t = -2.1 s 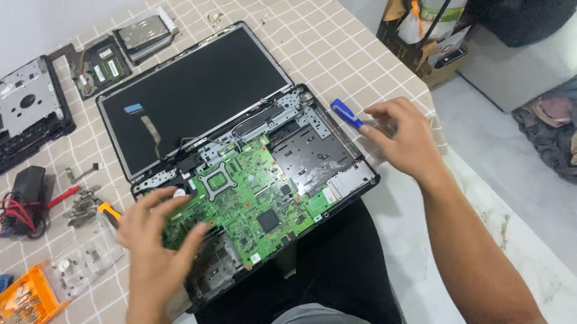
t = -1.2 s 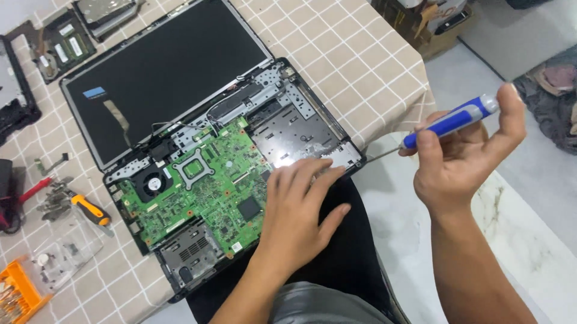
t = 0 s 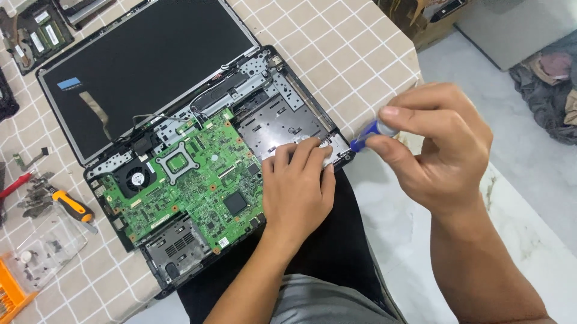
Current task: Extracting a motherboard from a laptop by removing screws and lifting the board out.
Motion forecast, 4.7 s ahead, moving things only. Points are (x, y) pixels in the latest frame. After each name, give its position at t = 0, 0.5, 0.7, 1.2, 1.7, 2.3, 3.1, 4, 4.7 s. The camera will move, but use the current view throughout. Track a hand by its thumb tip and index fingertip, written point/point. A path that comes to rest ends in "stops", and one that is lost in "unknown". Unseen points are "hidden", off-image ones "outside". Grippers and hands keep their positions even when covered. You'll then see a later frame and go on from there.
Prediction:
blue and grey screwdriver: (368, 138) (373, 138) (372, 138) (373, 135) (369, 138) (371, 132) (375, 137) (387, 136) (386, 143)
left hand: (328, 166)/(329, 151) (330, 170)/(329, 154) (356, 225)/(358, 218) (329, 168)/(350, 161) (337, 170)/(350, 159) (337, 170)/(339, 175) (337, 170)/(344, 171) (337, 169)/(350, 164) (338, 169)/(344, 169)
right hand: (371, 138)/(390, 116) (375, 127)/(387, 107) (393, 130)/(388, 106) (402, 123)/(385, 110) (392, 134)/(396, 109) (384, 121)/(403, 100) (373, 148)/(391, 114) (404, 137)/(415, 110) (376, 155)/(410, 124)

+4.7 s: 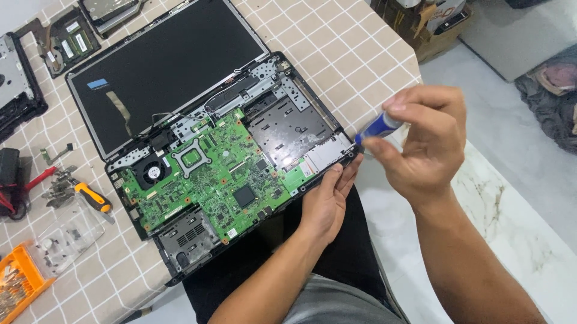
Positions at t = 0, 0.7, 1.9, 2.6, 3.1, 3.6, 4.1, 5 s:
blue and grey screwdriver: (376, 129) (370, 124) (144, 249) (50, 263) (57, 273) (267, 269) (332, 204) (335, 200)
orange and black screwdriver: (91, 197) (91, 197) (91, 197) (76, 200) (53, 168) (345, 112) (355, 124) (358, 125)
left hand: (338, 166)/(345, 166) (339, 167)/(350, 159) (135, 247)/(151, 238) (55, 276)/(50, 262) (64, 272)/(59, 265) (286, 255)/(299, 260) (350, 198)/(350, 166) (352, 194)/(356, 176)
right hand: (368, 141)/(397, 112) (374, 122)/(390, 99) (198, 245)/(203, 235) (75, 210)/(74, 202) (68, 182)/(44, 182) (350, 107)/(367, 87) (355, 127)/(372, 106) (365, 132)/(379, 112)

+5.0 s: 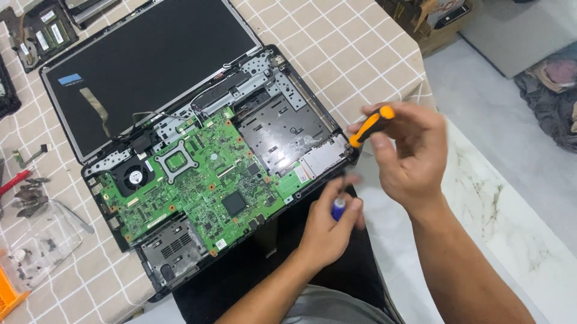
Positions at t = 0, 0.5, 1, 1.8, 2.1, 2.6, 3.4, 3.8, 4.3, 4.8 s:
blue and grey screwdriver: (339, 205) (336, 197) (342, 200) (380, 217) (416, 135) (383, 112) (354, 125) (361, 129) (373, 113) (390, 113)
orange and black screwdriver: (370, 127) (368, 111) (349, 109) (341, 105) stops
left hand: (358, 200)/(362, 179) (351, 198)/(364, 190) (353, 205)/(364, 190) (383, 215)/(362, 202) (334, 176)/(353, 178) (333, 166)/(352, 161) stops
right hand: (376, 133)/(393, 112) (372, 115)/(396, 110) (348, 123)/(368, 122) (373, 179)/(362, 175) (363, 141)/(365, 139) (349, 136)/(355, 134) (340, 142)/(331, 147) (336, 145)/(336, 146) (349, 143)/(341, 136) (352, 141)/(347, 135)

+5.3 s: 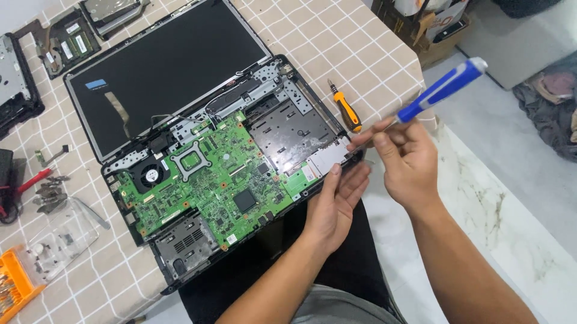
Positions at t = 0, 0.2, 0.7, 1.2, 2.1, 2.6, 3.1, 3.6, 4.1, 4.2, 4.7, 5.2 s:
blue and grey screwdriver: (426, 102) (417, 106) (360, 121) (248, 174) (196, 184) (200, 179) (195, 180) (187, 185) stops
left hand: (338, 167)/(356, 162) (357, 187)/(370, 181) (295, 188)/(309, 180) (219, 233)/(229, 227) outside (11, 262)/(4, 260) (12, 268)/outside outside outside (4, 268)/outside (22, 263)/(24, 253) (28, 262)/(19, 260)
right hand: (375, 133)/(374, 125) (378, 134)/(376, 130) (325, 150)/(325, 143) (221, 215)/(226, 207) (189, 201)/(187, 197) (194, 201)/(193, 196) (189, 207)/(187, 202) (183, 209)/(183, 207) (183, 210)/(183, 206) (186, 208)/(185, 208) (184, 216)/(185, 212) (185, 218)/(183, 214)

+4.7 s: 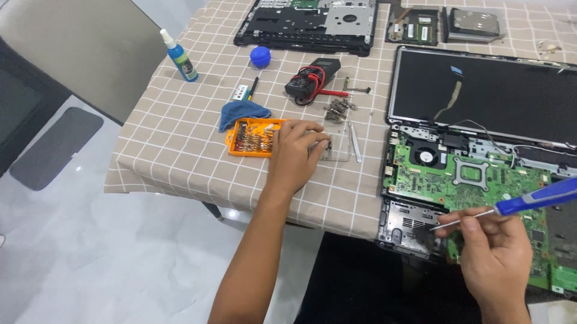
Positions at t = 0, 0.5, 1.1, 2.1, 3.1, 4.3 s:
blue and grey screwdriver: (518, 203) (518, 204) (522, 198) outside outside outside
left hand: (326, 144)/(328, 139) (332, 147)/(332, 142) (324, 143)/(335, 128) (368, 176)/(374, 175) (554, 294)/(571, 270) outside
right hand: (467, 217)/(468, 214) (465, 218)/(465, 214) (466, 216)/(466, 212) outside outside outside

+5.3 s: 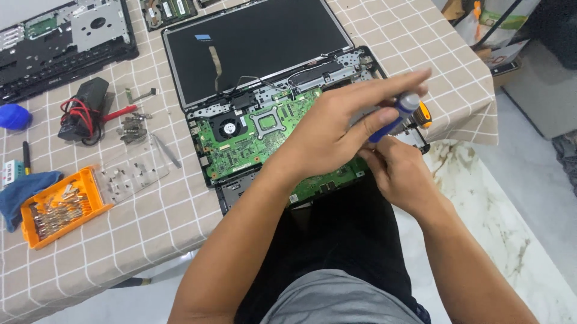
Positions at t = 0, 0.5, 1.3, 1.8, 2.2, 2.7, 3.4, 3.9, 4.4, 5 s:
blue and grey screwdriver: (391, 120) (387, 115) (407, 111) (366, 130) (355, 117) (377, 120) (375, 119) (403, 137) (396, 128) (399, 120)
left hand: (396, 110)/(424, 71) (403, 128)/(398, 97) (348, 185)/(346, 164) (348, 185)/(347, 165) (350, 187)/(348, 166) (351, 186)/(349, 163) (380, 136)/(379, 116) (377, 162)/(379, 141) (350, 165)/(353, 160) (351, 164)/(352, 160)
right hand: (364, 153)/(376, 159) (362, 149)/(372, 151) (366, 142)/(359, 143) (351, 149)/(354, 150) (348, 148)/(348, 146) (359, 142)/(351, 149) (361, 155)/(365, 144) (392, 130)/(413, 99) (406, 116)/(417, 97) (411, 117)/(429, 82)

